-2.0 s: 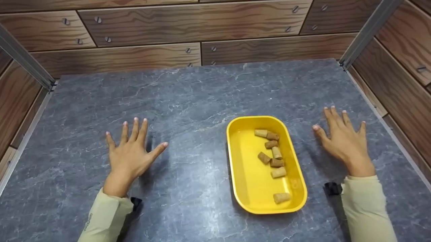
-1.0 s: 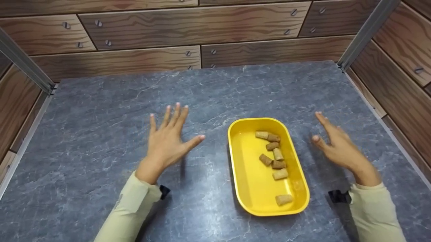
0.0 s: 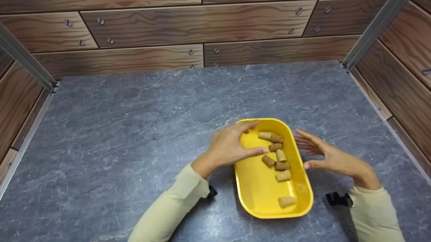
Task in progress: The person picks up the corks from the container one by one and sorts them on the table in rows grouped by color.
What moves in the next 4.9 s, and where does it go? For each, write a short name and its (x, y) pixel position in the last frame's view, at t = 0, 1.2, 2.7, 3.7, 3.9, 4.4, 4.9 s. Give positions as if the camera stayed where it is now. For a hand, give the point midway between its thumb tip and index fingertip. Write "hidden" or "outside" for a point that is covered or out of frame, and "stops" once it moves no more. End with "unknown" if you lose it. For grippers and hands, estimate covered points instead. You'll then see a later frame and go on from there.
dark brown cork: (268, 161) hidden (261, 148) (209, 145) stops
left hand: (268, 138) (281, 159) (266, 152) (216, 149) stops

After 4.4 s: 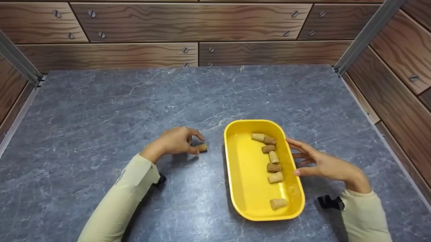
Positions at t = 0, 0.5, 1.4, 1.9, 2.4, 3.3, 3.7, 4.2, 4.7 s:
left hand: (208, 150) (208, 151) (210, 152) (212, 146) (232, 143) (280, 173) (286, 191) (287, 200) (284, 203)

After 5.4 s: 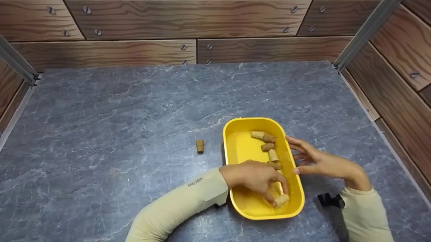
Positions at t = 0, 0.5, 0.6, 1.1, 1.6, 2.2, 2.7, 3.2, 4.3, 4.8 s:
light tan cork: (281, 200) (288, 187) (287, 181) (234, 161) (205, 175) (201, 185) stops
left hand: (286, 201) (291, 188) (288, 183) (241, 166) (212, 179) (207, 189) (209, 189) (218, 178) (272, 167) (282, 169)

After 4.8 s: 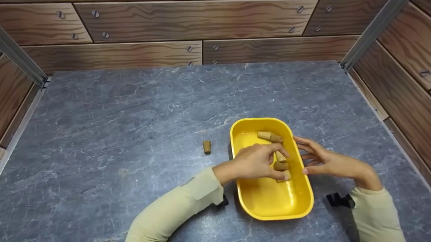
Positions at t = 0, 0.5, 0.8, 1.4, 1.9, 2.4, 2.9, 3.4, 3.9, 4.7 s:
light tan cork: (284, 177) (284, 177) (284, 177) (283, 178) (283, 177) (273, 166) (237, 165) (201, 180) (195, 184) (194, 185)
left hand: (291, 169) (290, 178) (288, 179) (287, 180) (288, 180) (277, 169) (243, 168) (209, 182) (204, 187) (201, 189)

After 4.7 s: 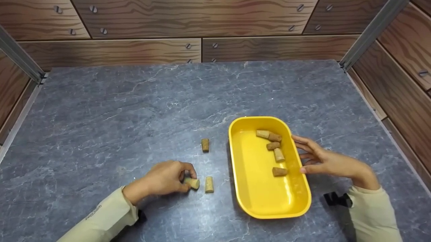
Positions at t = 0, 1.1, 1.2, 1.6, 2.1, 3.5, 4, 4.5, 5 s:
left hand: (199, 187) (201, 183) (201, 184) (200, 185) (201, 186) (284, 165) (285, 172) (280, 175) (281, 175)

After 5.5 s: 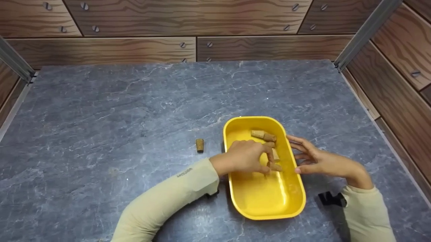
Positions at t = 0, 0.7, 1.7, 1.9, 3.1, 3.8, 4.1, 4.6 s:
dark brown cork: (275, 167) (216, 144) (183, 147) stops
left hand: (274, 170) (219, 147) (189, 148) (188, 149) (193, 152) (214, 134) (238, 134) (268, 140)

